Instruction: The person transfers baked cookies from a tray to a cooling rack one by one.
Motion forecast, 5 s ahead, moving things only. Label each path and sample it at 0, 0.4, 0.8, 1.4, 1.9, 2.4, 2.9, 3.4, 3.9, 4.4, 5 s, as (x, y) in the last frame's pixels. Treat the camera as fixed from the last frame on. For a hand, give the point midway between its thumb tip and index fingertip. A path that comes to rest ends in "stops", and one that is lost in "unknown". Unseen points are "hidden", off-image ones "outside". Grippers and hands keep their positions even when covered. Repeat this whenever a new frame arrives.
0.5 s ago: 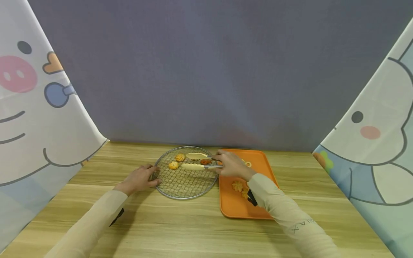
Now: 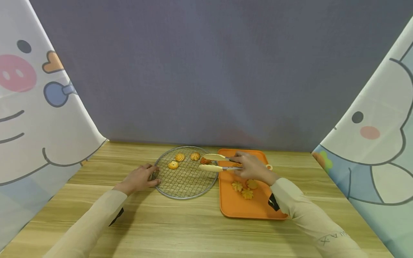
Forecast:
metal tongs with cream tips: (223, 164) (238, 167) (249, 168) (256, 171) (257, 171) (256, 171) (256, 171) (255, 171) (252, 167) (236, 165) (216, 166)
brown pretzel-shaped cookie: (237, 168) (237, 168) (237, 168) (237, 168) (237, 168) (237, 168) (237, 168) (236, 167) (232, 163) (215, 162) (197, 164)
right hand: (231, 167) (247, 170) (257, 173) (267, 175) (268, 175) (266, 175) (266, 175) (266, 174) (261, 170) (244, 169) (222, 169)

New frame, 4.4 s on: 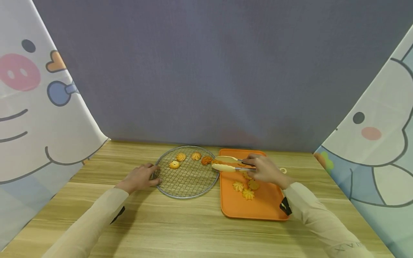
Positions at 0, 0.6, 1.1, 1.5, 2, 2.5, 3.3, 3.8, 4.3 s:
metal tongs with cream tips: (237, 166) (217, 166) (209, 165) (207, 166) (207, 165) (212, 164) (232, 171) (246, 175) (256, 180)
brown pretzel-shaped cookie: (216, 162) (198, 164) (190, 163) stops
right hand: (245, 169) (223, 169) (214, 167) (212, 166) (213, 166) (217, 166) (240, 175) (254, 180) (265, 185)

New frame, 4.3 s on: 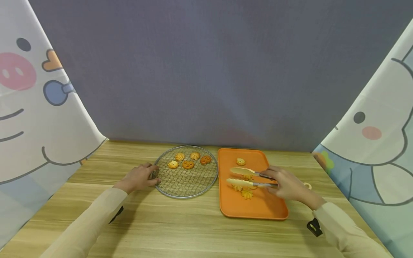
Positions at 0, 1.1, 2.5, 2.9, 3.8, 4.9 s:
metal tongs with cream tips: (255, 180) (260, 186) (258, 182) (258, 181) (245, 172) (222, 168)
golden flower-shaped cookie: (237, 188) (237, 188) (236, 181) (236, 181) (223, 170) (203, 168)
right hand: (264, 184) (271, 190) (269, 186) (269, 186) (253, 177) (229, 171)

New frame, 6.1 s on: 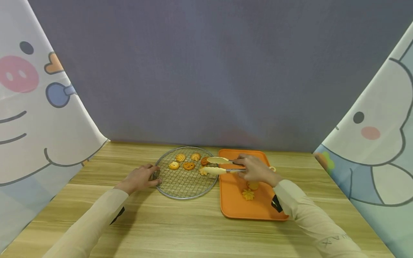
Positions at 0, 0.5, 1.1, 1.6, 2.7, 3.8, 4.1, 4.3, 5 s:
metal tongs with cream tips: (228, 166) (241, 165) (252, 164) (259, 164) (260, 166) (257, 163) (251, 163) (246, 164) (226, 168)
round pale cookie with dark center: (241, 162) (241, 162) (241, 162) (241, 162) (241, 162) (238, 158) (232, 159) (227, 161) (206, 168)
right hand: (235, 170) (248, 168) (261, 168) (267, 168) (269, 170) (267, 167) (260, 167) (255, 167) (233, 171)

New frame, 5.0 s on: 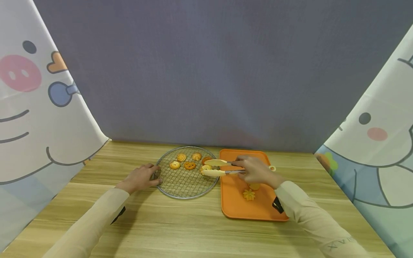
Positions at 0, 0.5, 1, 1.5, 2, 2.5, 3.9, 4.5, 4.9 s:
metal tongs with cream tips: (227, 168) (208, 172) (197, 172) (193, 172) (193, 172) (193, 172) (215, 173) (233, 173) (246, 173)
round pale cookie with dark center: (206, 168) (188, 173) (177, 173) (174, 173) stops
right hand: (234, 171) (214, 175) (202, 174) (198, 174) (198, 174) (199, 173) (222, 175) (242, 176) (255, 177)

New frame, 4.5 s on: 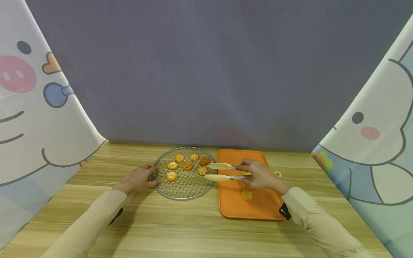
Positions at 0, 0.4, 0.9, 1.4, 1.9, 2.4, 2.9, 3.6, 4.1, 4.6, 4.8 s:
metal tongs with cream tips: (231, 173) (244, 173) (257, 174) (267, 176) (269, 177) (268, 177) (268, 175) (267, 175) (266, 173) (263, 171) (259, 170)
golden flower-shaped cookie: (247, 174) (247, 174) (247, 174) (247, 174) (247, 174) (247, 174) (246, 172) (246, 171) (245, 170) (242, 168) (238, 167)
right hand: (240, 176) (253, 177) (267, 179) (277, 181) (280, 182) (280, 181) (279, 179) (277, 178) (276, 177) (273, 175) (269, 174)

